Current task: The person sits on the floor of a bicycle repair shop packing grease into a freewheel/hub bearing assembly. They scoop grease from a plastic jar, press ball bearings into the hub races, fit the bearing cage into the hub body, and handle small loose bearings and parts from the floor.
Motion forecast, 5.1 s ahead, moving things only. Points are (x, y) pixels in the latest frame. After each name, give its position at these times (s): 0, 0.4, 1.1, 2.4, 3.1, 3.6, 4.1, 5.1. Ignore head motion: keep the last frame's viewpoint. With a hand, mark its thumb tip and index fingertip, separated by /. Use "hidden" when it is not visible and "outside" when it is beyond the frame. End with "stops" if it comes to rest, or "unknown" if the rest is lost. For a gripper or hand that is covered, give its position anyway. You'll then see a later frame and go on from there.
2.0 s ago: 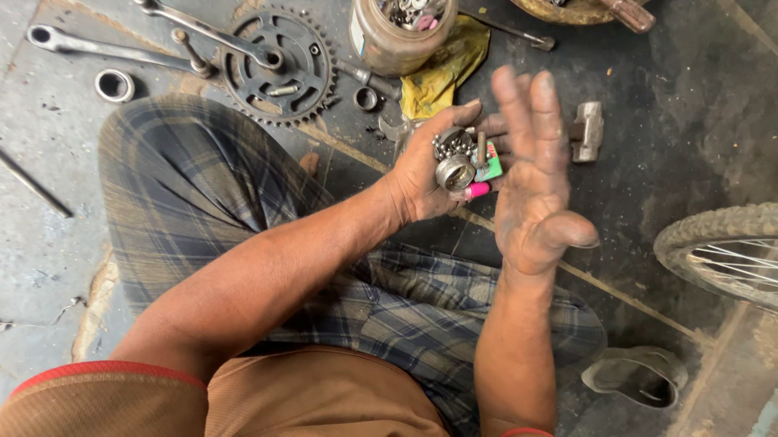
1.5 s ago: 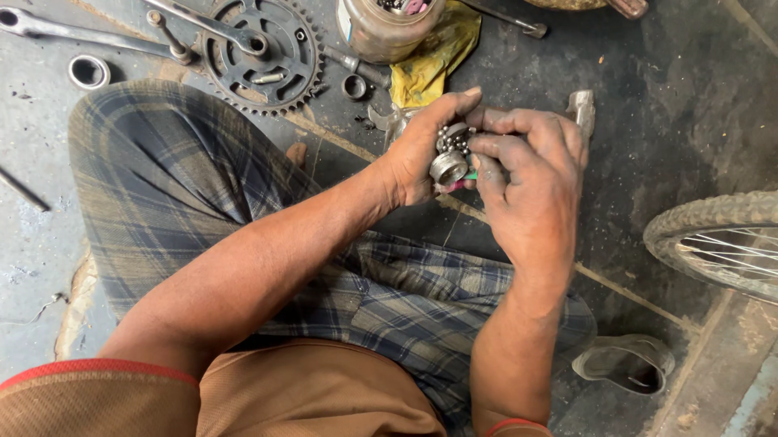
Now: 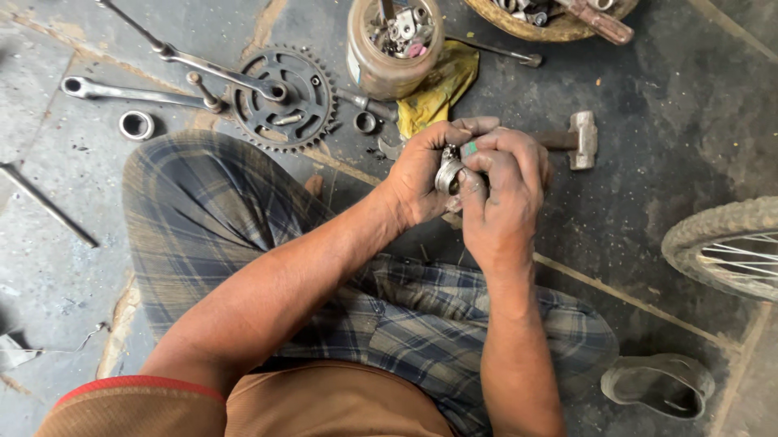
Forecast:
round magnet covered with ball bearings: (449, 154) (443, 164) (449, 171) (446, 163) (464, 157) (439, 158) (457, 178) (435, 162)
silver threaded bearing cup: (450, 178) (490, 165) (503, 145) (498, 135) (492, 138) (499, 144) (504, 149) (513, 159)
small green box: (469, 149) (467, 150) (475, 159) (472, 141) (467, 145) (459, 166) (463, 166) (473, 168)
small pink cap: hidden (455, 196) (454, 234) stops
left hand: (465, 131)/(495, 121) (454, 122)/(495, 113) (457, 114)/(513, 110) (454, 115)/(503, 101) (458, 116)/(502, 113) (464, 117)/(514, 118) (479, 133)/(494, 162) (457, 98)/(522, 120)
right hand: (465, 174)/(474, 164) (507, 165)/(516, 171) (539, 156)/(544, 150) (462, 178)/(467, 155) (485, 163)/(485, 159) (451, 175)/(458, 149) (469, 179)/(476, 167) (637, 184)/(638, 170)

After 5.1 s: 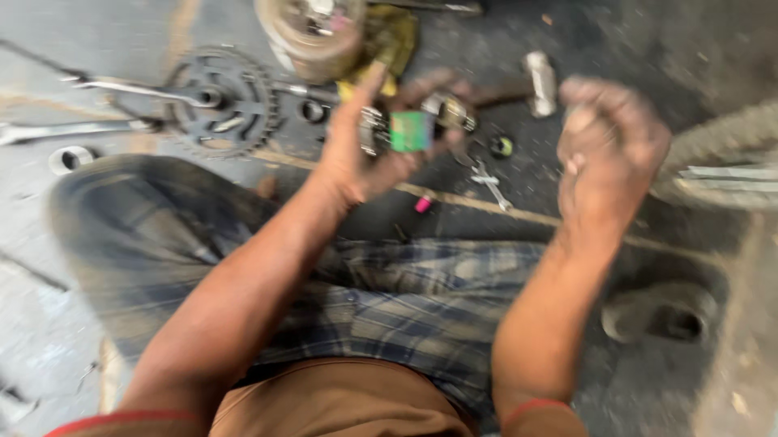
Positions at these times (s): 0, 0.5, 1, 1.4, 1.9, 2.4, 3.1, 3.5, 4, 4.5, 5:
round magnet covered with ball bearings: (371, 132) (396, 150) (395, 153) (385, 146) (413, 135) (407, 137) (412, 143) (412, 138) (403, 121) (400, 120) (365, 109)
small green box: (411, 131) (419, 152) (421, 152) (414, 148) (426, 154) (411, 160) (409, 161) (407, 161) (396, 149) (386, 138) (375, 126)
left hand: (375, 59)/(452, 69) (408, 95)/(449, 116) (413, 92)/(437, 106) (370, 72)/(460, 88) (404, 87)/(450, 100) (395, 85)/(430, 115) (394, 85)/(417, 132) (395, 77)/(422, 125) (379, 79)/(405, 108) (379, 77)/(396, 113) (329, 59)/(380, 87)
right hand: (574, 113)/(573, 98) (412, 147)/(406, 114) (429, 146)/(416, 125) (386, 180)/(400, 123) (432, 127)/(423, 110) (425, 140)/(419, 121) (428, 144)/(428, 136) (463, 129)/(456, 120) (408, 131)/(413, 127) (420, 124)/(416, 125) (514, 89)/(449, 86)

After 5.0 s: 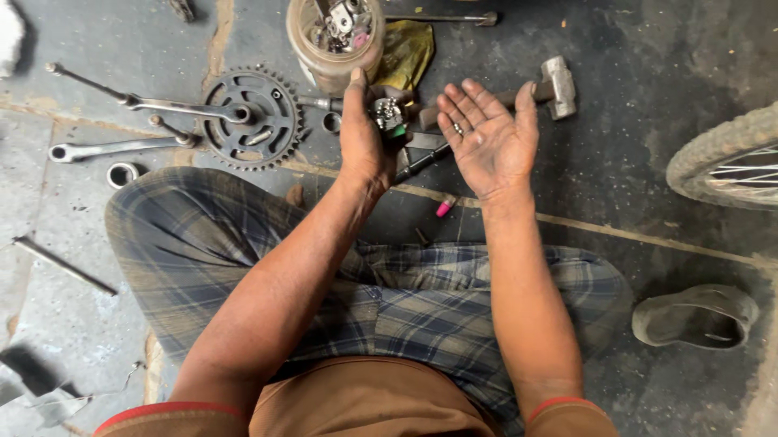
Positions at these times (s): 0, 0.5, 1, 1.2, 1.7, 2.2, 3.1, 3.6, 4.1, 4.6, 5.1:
round magnet covered with ball bearings: (388, 114) (399, 122) (403, 127) (401, 129) (411, 136) (389, 125) (398, 142) (410, 147) (426, 143) (445, 146) (433, 131)
silver threaded bearing cup: hidden hidden (410, 94) (411, 95) (418, 96) (425, 97) (439, 101) (434, 118) (419, 128) (441, 132) (421, 119)
small green box: (397, 130) (409, 139) (410, 115) (411, 105) (412, 114) (413, 123) (454, 124) (481, 119) (458, 119) (454, 105) (427, 88)
left hand: (353, 69)/(401, 92) (360, 68)/(404, 104) (369, 65)/(424, 72) (370, 67)/(425, 70) (397, 72)/(420, 87) (364, 63)/(403, 95) (374, 82)/(436, 46) (377, 78)/(445, 59) (365, 73)/(430, 95) (383, 72)/(462, 81) (401, 82)/(418, 70)
right hand: (531, 88)/(467, 88) (432, 133)/(426, 125) (414, 143)/(424, 125) (408, 149)/(417, 128) (425, 142)/(428, 131) (481, 114)/(476, 115) (446, 143)/(453, 110) (491, 127)/(485, 107) (458, 128)/(458, 111) (462, 123)/(483, 92) (448, 133)/(451, 122)

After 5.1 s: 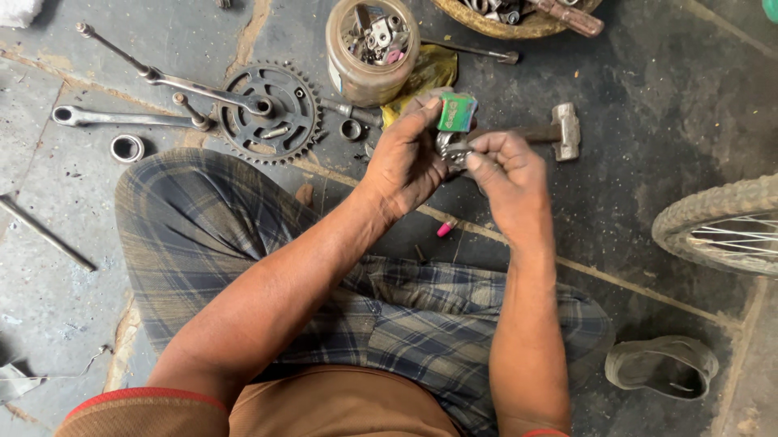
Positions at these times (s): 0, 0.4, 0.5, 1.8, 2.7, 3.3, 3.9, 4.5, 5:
round magnet covered with ball bearings: (455, 154) (463, 160) (465, 160) (433, 152) (422, 138) hidden hidden (377, 44) (377, 44)
small green box: (456, 113) (450, 108) (449, 112) (439, 113) (421, 109) outside (405, 22) (398, 24) (398, 24)
handful of loose ball bearings: hidden hidden hidden hidden (469, 159) (490, 157) (595, 167) (590, 164) (586, 165)
left hand: (432, 103)/(449, 94) (427, 98)/(442, 84) (427, 102)/(443, 87) (417, 92)/(433, 93) (396, 85)/(414, 90) outside (413, 36)/(401, 1) (380, 129)/(372, 123) (376, 132)/(369, 132)
right hand: (469, 158)/(473, 148) (463, 168)/(471, 154) (463, 168)/(472, 155) (447, 161)/(451, 150) (518, 133)/(481, 122) (532, 129)/(505, 130) (648, 144)/(628, 142) (642, 142)/(621, 142) (637, 142)/(615, 140)

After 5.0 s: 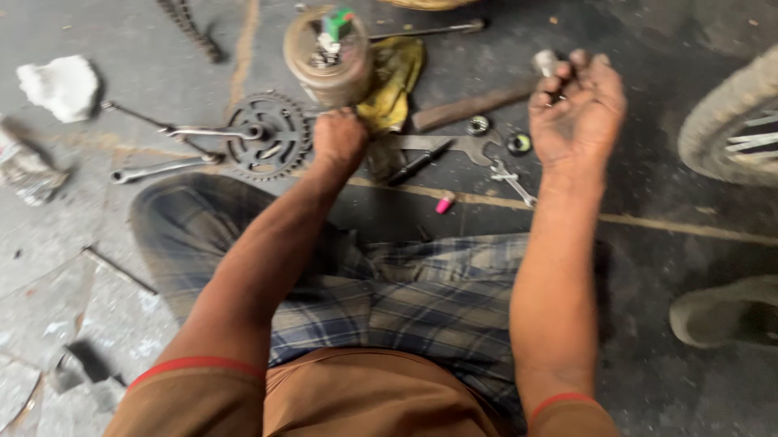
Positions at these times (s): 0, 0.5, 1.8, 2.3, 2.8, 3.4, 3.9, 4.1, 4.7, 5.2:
black bearing cup with green grease: (519, 143) (519, 143) (515, 142) (438, 93) (438, 81) (435, 78) (462, 92) (462, 103) (450, 84) (453, 95)
handful of loose ball bearings: (557, 98) (569, 102) hidden hidden (551, 108) (515, 118) (506, 113) (475, 118) (471, 117) (468, 116)
left hand: (357, 127)/(353, 129) (360, 121)/(355, 122) (397, 79)/(396, 70) (425, 83)/(432, 93) (420, 77)/(425, 81) (419, 79)/(422, 86) (447, 108)/(444, 100) (451, 120)/(454, 95) (438, 95)/(434, 94) (443, 109)/(440, 103)
right hand: (602, 57)/(579, 63) (622, 62)/(598, 65) (500, 142)/(528, 127) (433, 113)/(445, 78) (576, 86)/(591, 53) (531, 76)/(546, 39) (580, 80)/(527, 36) (555, 91)/(486, 45) (464, 95)/(465, 58) (516, 75)/(480, 49)

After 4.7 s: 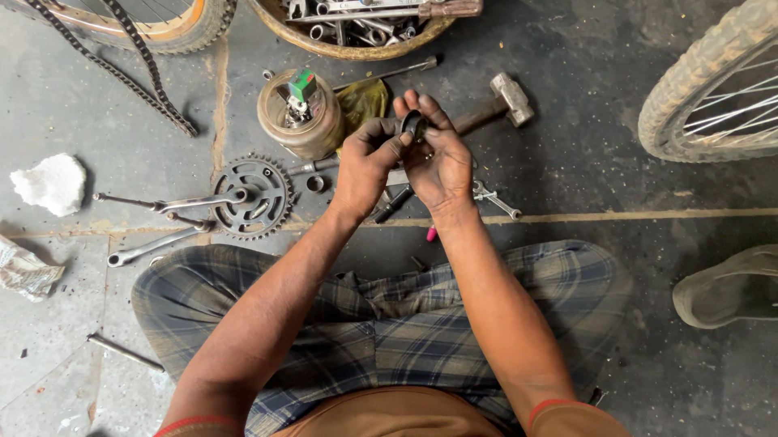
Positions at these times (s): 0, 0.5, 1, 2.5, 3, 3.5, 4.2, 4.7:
black bearing cup with green grease: (415, 126) (420, 134) (428, 144) (406, 121) (410, 121) (410, 126) (501, 131) (497, 142)
left hand: (404, 138)/(402, 137) (413, 150)/(409, 144) (423, 157)/(421, 143) (388, 124)/(400, 126) (394, 126)/(403, 126) (394, 131)/(404, 129) (371, 111)/(356, 94) (300, 96)/(279, 84)
right hand: (430, 133)/(423, 100) (472, 109)/(435, 92) (497, 107)/(430, 90) (411, 131)/(405, 102) (420, 126)/(421, 108) (414, 125)/(417, 110) (485, 131)/(502, 125) (497, 129)/(520, 122)

